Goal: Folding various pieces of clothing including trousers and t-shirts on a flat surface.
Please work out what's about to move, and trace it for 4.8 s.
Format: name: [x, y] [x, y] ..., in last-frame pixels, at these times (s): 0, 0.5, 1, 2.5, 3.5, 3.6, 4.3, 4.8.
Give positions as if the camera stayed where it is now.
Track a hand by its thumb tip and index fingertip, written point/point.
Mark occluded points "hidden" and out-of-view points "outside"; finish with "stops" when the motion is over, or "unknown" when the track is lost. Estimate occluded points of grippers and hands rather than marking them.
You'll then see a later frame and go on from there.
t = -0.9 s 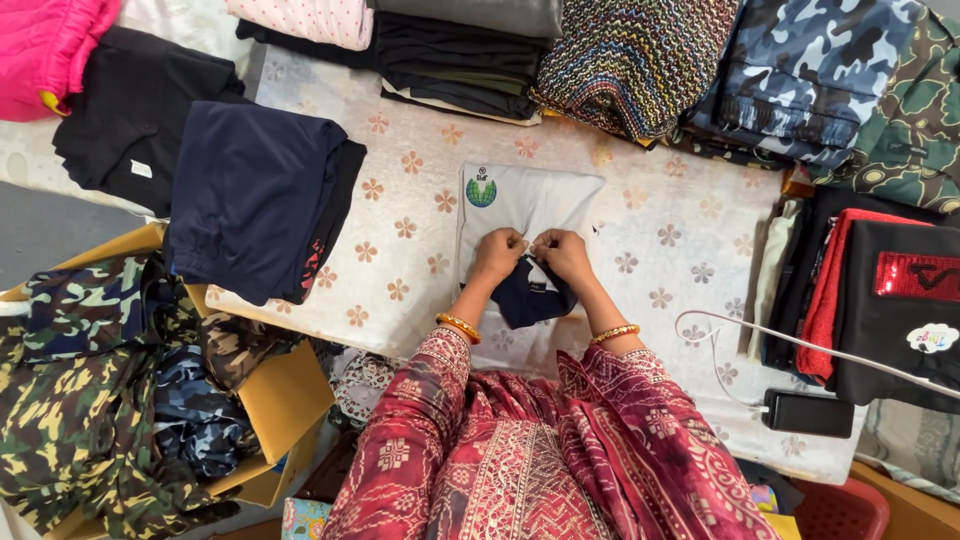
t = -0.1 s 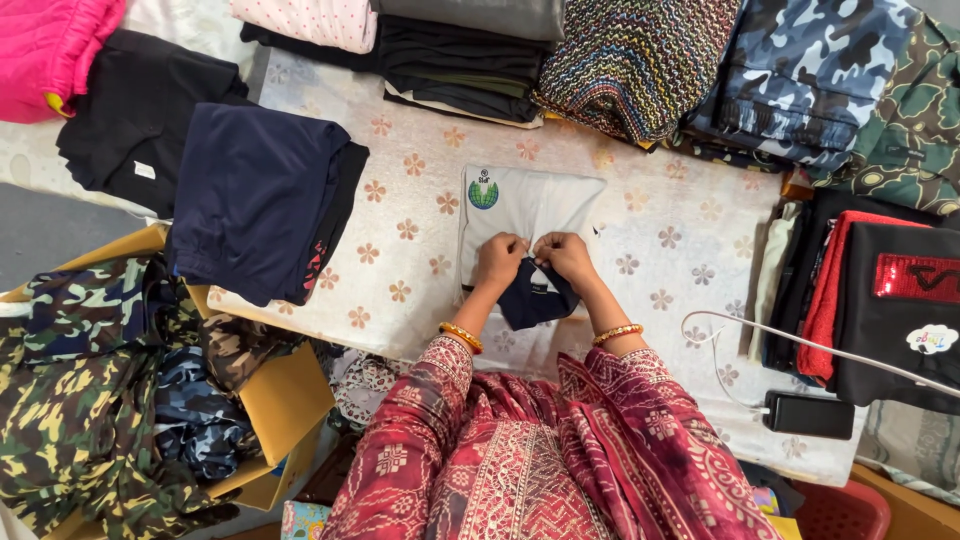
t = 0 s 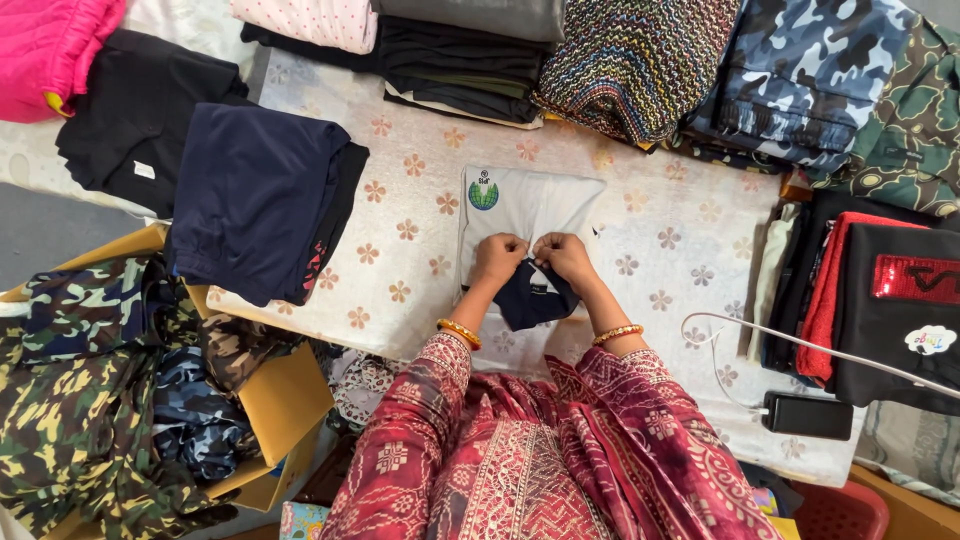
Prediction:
left hand: [526, 243]/[522, 245] [529, 247]/[525, 246] [532, 249]/[525, 248] [528, 248]/[523, 250] [516, 242]/[514, 240] [489, 236]/[490, 230] [476, 251]/[465, 263] [469, 233]/[465, 227]
right hand: [539, 253]/[535, 252] [539, 251]/[537, 249] [534, 243]/[537, 252] [531, 255]/[543, 230] [546, 249]/[556, 233] [573, 248]/[581, 239] [600, 266]/[603, 280] [601, 246]/[601, 246]

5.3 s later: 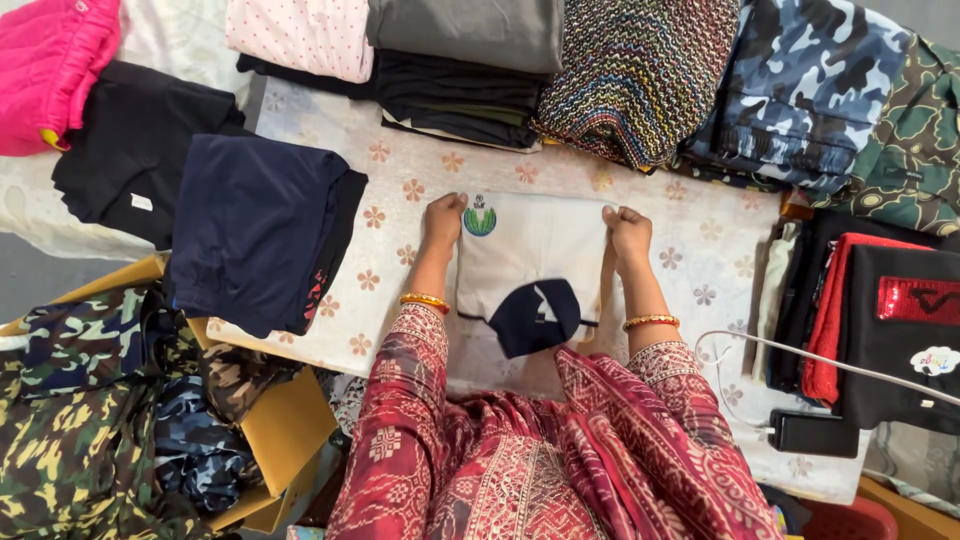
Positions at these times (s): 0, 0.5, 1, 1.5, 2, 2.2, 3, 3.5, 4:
left hand: [470, 199]/[473, 209] [450, 287]/[454, 277] [473, 318]/[459, 297] [467, 319]/[455, 318] [539, 325]/[531, 300] [517, 303]/[518, 287] [515, 322]/[490, 298] [477, 296]/[478, 299] [490, 296]/[477, 280]
right hand: [600, 209]/[602, 222] [607, 304]/[602, 299] [587, 327]/[594, 314] [592, 320]/[596, 326] [560, 309]/[572, 285] [550, 317]/[562, 282] [563, 315]/[573, 297] [590, 300]/[586, 306] [572, 306]/[586, 292]

